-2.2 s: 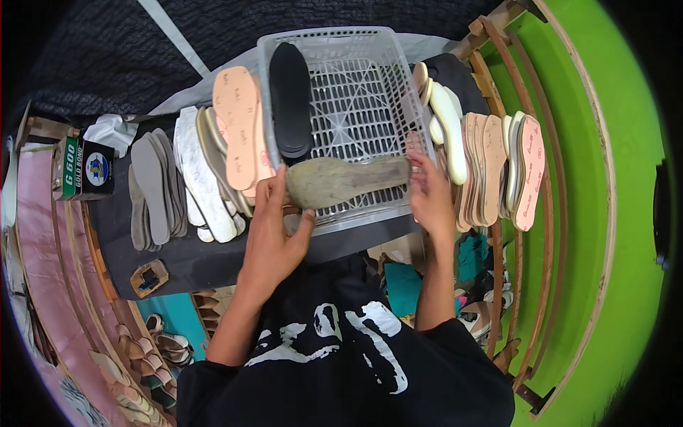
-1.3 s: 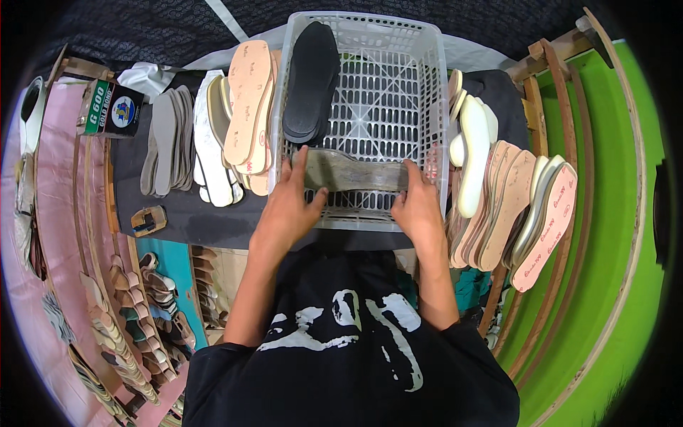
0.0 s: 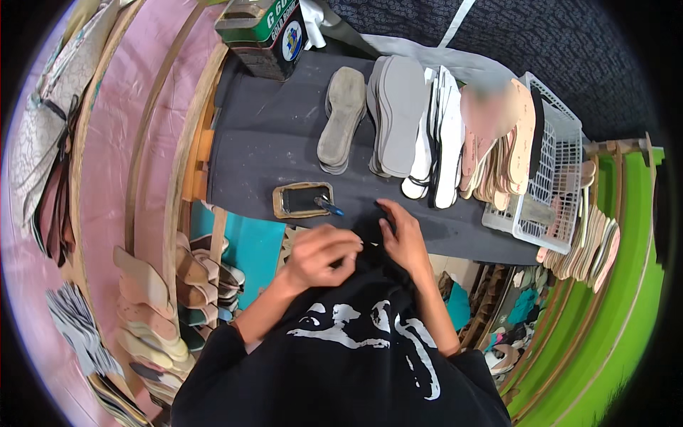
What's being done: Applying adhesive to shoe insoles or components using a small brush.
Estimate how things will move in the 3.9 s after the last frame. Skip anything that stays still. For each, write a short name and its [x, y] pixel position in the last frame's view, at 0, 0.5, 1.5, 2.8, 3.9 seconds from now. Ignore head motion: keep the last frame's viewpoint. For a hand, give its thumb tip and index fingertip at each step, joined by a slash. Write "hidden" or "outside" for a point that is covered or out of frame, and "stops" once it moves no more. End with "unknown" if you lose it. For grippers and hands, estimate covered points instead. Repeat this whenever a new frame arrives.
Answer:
olive-grey shoe sole: [341, 115] [341, 116] [411, 189] [397, 230] [397, 230]
small blue-handled glue brush: [330, 207] [330, 207] hidden [336, 214] [420, 240]
left hand: [349, 245]/[355, 242] [334, 161]/[323, 133] [348, 184]/[340, 137] [299, 218]/[277, 187] [349, 244]/[342, 223]
right hand: [384, 221]/[382, 200] [345, 177]/[353, 149] [466, 232]/[470, 217] [347, 214]/[349, 199] [409, 230]/[415, 229]

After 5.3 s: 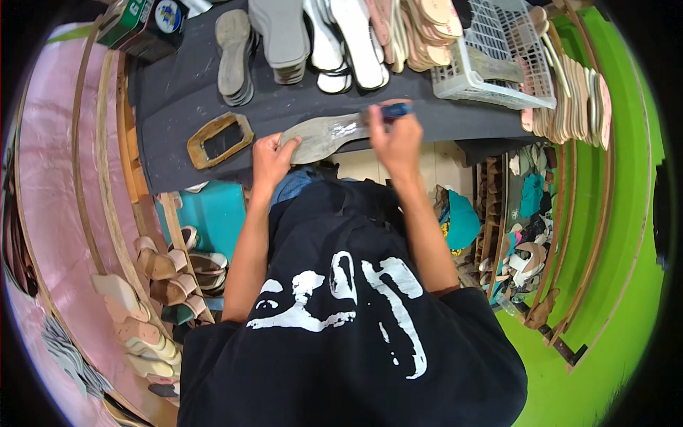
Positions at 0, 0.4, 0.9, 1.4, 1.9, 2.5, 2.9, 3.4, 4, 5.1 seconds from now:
small blue-handled glue brush: [388, 112] [406, 113] [419, 125] [431, 121] [396, 132] [375, 117] [370, 120] [354, 125] [366, 126] [392, 131]
left hand: [296, 137]/[287, 154] [301, 135]/[297, 140] [307, 131]/[301, 137] [307, 130]/[300, 137] [306, 131]/[298, 141] [307, 135]/[294, 147] [304, 133]/[291, 146] [305, 132]/[293, 141] [305, 132]/[292, 142] [304, 131]/[291, 146]
right hand: [372, 109]/[383, 109] [391, 109]/[400, 109] [404, 120]/[412, 120] [416, 116]/[424, 116] [389, 127]/[396, 123] [358, 117]/[368, 116] [353, 121]/[363, 118] [340, 127]/[348, 122] [352, 126]/[363, 123] [379, 129]/[386, 127]

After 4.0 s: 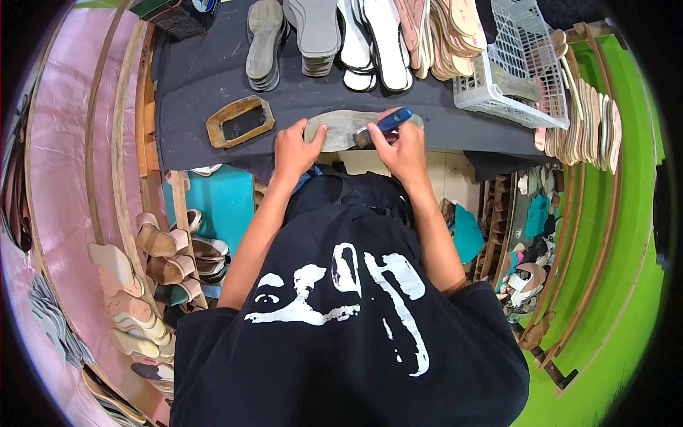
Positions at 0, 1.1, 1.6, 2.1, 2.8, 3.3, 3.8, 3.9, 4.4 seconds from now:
small blue-handled glue brush: [385, 125] [411, 133] [428, 126] [378, 102] [373, 103] [366, 112] [368, 101] [366, 100] [373, 95]
left hand: [324, 125]/[309, 135] [323, 125]/[307, 139] [328, 124]/[309, 139] [316, 132]/[318, 132] stops
right hand: [372, 124]/[383, 122] [398, 130]/[405, 128] [417, 122]/[424, 119] [364, 104]/[374, 104] [351, 103]/[359, 103] [355, 117]/[362, 114] [358, 113]/[362, 107] [355, 108]/[361, 103] [362, 106]/[368, 100]

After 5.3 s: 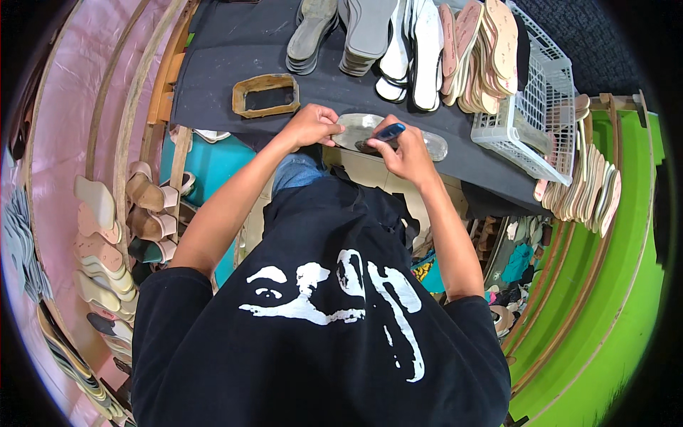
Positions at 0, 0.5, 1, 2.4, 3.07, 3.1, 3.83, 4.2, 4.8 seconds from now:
small blue-handled glue brush: [383, 136] [388, 140] [389, 137] [393, 113] [373, 129] [369, 133] [379, 109] [382, 109] [377, 114]
right hand: [373, 138]/[380, 133] [379, 144]/[385, 138] [375, 141]/[382, 138] [374, 119]/[381, 116] [364, 130]/[368, 124] [360, 136]/[365, 131] [365, 112]/[372, 108] [364, 113]/[371, 112] [362, 109]/[375, 114]

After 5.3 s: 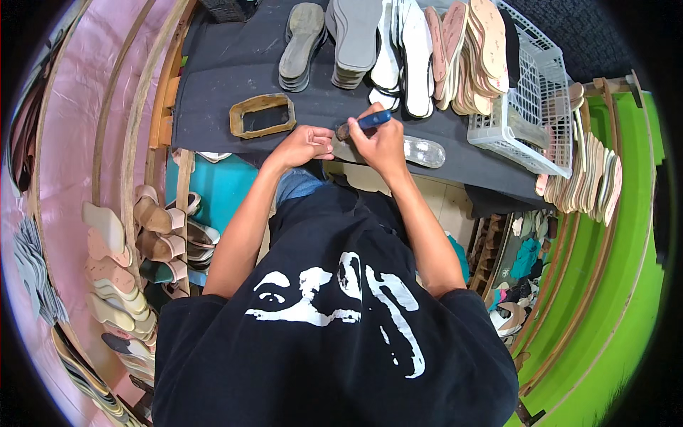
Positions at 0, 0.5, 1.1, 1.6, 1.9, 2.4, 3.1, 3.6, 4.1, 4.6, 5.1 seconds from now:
small blue-handled glue brush: [366, 123] [361, 133] [380, 144] [360, 163] [374, 150] [365, 142] [391, 156] [393, 144] [420, 141] [413, 150] [429, 144]
left hand: [331, 149]/[339, 139] [331, 147]/[340, 140] [333, 139]/[337, 140] stops
right hand: [353, 118]/[367, 123] [347, 128]/[361, 132] [365, 142]/[380, 146] [349, 156]/[361, 157] [364, 144]/[377, 146] [351, 141]/[364, 145] [379, 150]/[391, 157] [382, 141]/[397, 144] [410, 134]/[421, 140] [402, 141]/[413, 148] [409, 136]/[421, 141]

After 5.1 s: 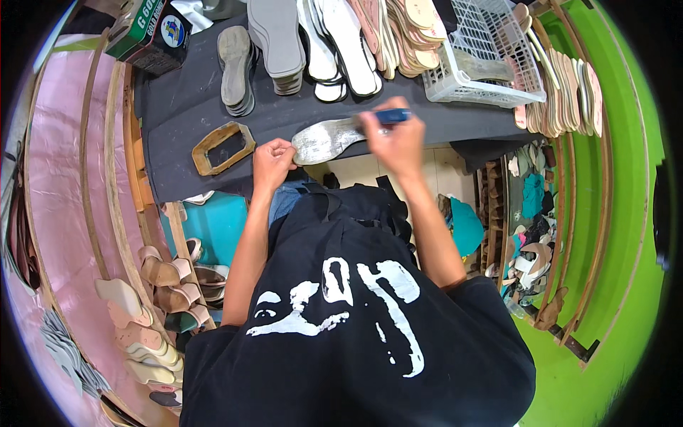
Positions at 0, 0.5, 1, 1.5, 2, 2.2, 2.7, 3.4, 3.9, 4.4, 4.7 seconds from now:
olive-grey shoe sole: [346, 133] [346, 132] [345, 131] [347, 131] [336, 134] [322, 132] [322, 132] [351, 133] [500, 58] stops
small blue-handled glue brush: [385, 117] [403, 110] [422, 119] [380, 126] [343, 137] [308, 131] [251, 135] [223, 154] stops
left hand: [293, 147]/[295, 150] [294, 146]/[294, 150] [295, 148]/[296, 152] [300, 153]/[300, 156] [306, 157]/[310, 157] [280, 172]/[280, 163] [216, 177]/[197, 160] [300, 170]/[281, 154] [444, 73]/[429, 47] [470, 66]/[446, 34] [461, 68]/[437, 41]
right hand: [363, 117]/[377, 118] [385, 108]/[397, 110] [407, 113]/[419, 117] [371, 128]/[380, 125] [341, 138]/[346, 133] [296, 132]/[308, 129] [257, 136]/[269, 119] [394, 145]/[393, 108] [529, 98]/[533, 75] [505, 88]/[508, 66] [501, 89]/[503, 66]

